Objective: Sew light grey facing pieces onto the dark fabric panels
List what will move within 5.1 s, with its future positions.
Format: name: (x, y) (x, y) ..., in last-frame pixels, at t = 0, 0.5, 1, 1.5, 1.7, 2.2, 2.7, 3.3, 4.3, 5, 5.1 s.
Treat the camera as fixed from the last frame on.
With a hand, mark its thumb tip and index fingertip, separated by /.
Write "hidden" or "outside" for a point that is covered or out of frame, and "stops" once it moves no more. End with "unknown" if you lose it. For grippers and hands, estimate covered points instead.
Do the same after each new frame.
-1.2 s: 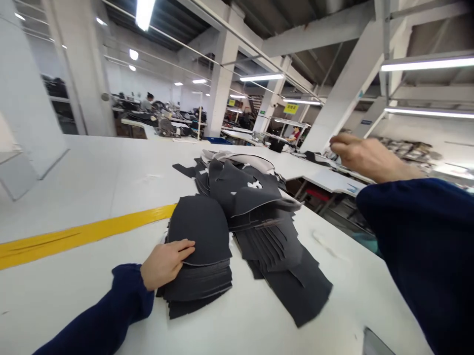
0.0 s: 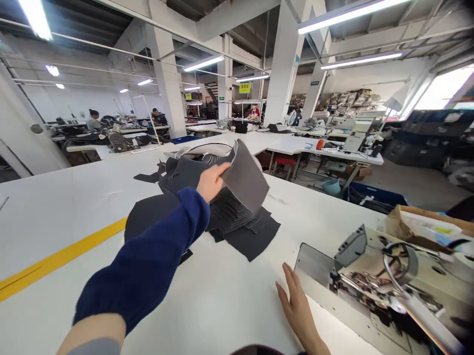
dark fabric panel: (241, 183) (258, 241) (266, 257) (275, 277) (243, 246) (241, 240) (233, 229) (232, 230) (242, 228) stops
light grey facing piece with dark back: (150, 213) (150, 213) (157, 215) (197, 222) (289, 294) (274, 285) (267, 261) (275, 248) (287, 258) (289, 263) (289, 263)
left hand: (218, 178)/(229, 166) (210, 258)/(222, 237) (148, 245)/(153, 231) (259, 255)/(259, 263) (327, 353)/outside (331, 320)/(327, 316) (314, 288)/(307, 285) (324, 276)/(320, 277) (315, 337)/(324, 311) (313, 316)/(326, 314) (315, 315)/(327, 314)
right hand: (281, 284)/(284, 264) (274, 306)/(275, 288) unknown

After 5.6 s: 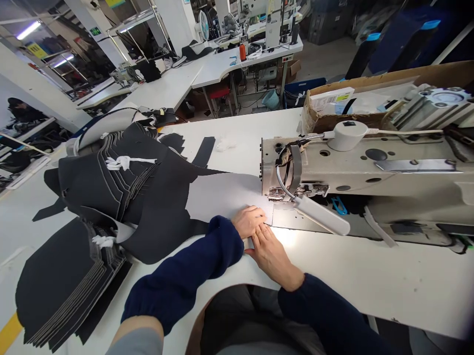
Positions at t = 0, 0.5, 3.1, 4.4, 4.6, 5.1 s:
dark fabric panel: (167, 202) (168, 203) (219, 290) hidden hidden hidden
light grey facing piece with dark back: (226, 197) (225, 192) outside hidden hidden hidden
dark fabric panel: hidden hidden hidden (78, 187) (78, 187) (62, 183)
left hand: (260, 223)/(264, 224) (264, 215)/(266, 213) (191, 288)/(198, 259) (158, 291)/(168, 268) (69, 292)/(60, 268) (72, 288)/(64, 271)
right hand: (245, 249)/(250, 228) (248, 234)/(252, 220) outside unknown

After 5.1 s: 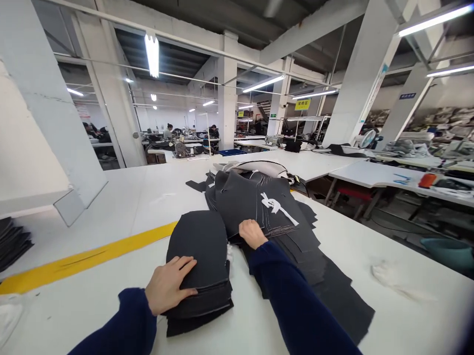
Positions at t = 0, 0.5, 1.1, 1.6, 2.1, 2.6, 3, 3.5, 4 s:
dark fabric panel: (241, 200) (263, 212) (278, 240) (298, 276) (319, 291) (323, 285) (319, 278) (320, 273) (351, 299)
light grey facing piece with dark back: (199, 247) (198, 246) (199, 241) outside outside outside outside outside outside
left hand: (195, 288)/(198, 263) (191, 287)/(197, 266) (177, 262)/(193, 262) outside outside outside outside outside outside
right hand: (249, 228)/(246, 227) (295, 248)/(291, 249) unknown

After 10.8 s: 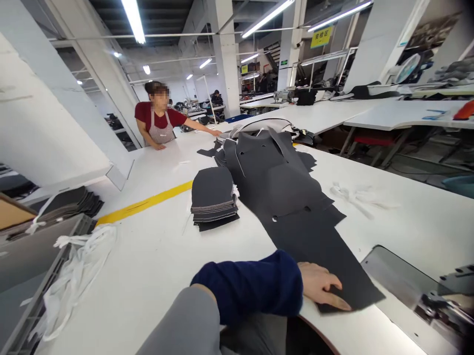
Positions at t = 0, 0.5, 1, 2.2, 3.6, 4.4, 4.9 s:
dark fabric panel: (293, 212) (289, 212) (285, 213) (290, 190) (290, 187) stops
light grey facing piece with dark back: (213, 185) (214, 185) (221, 175) (327, 255) (342, 245) (357, 262) (358, 257)
left hand: (340, 301)/(338, 288) (212, 204)/(212, 196) (259, 204)/(259, 210) (392, 324)/(382, 313) (414, 324)/(420, 314) (373, 326)/(400, 343) (385, 323)/(398, 339)

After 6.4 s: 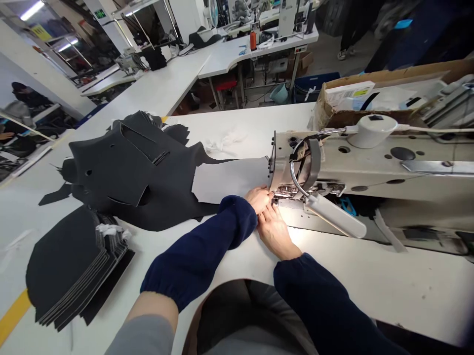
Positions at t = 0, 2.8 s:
left hand: (272, 201)/(271, 200) outside

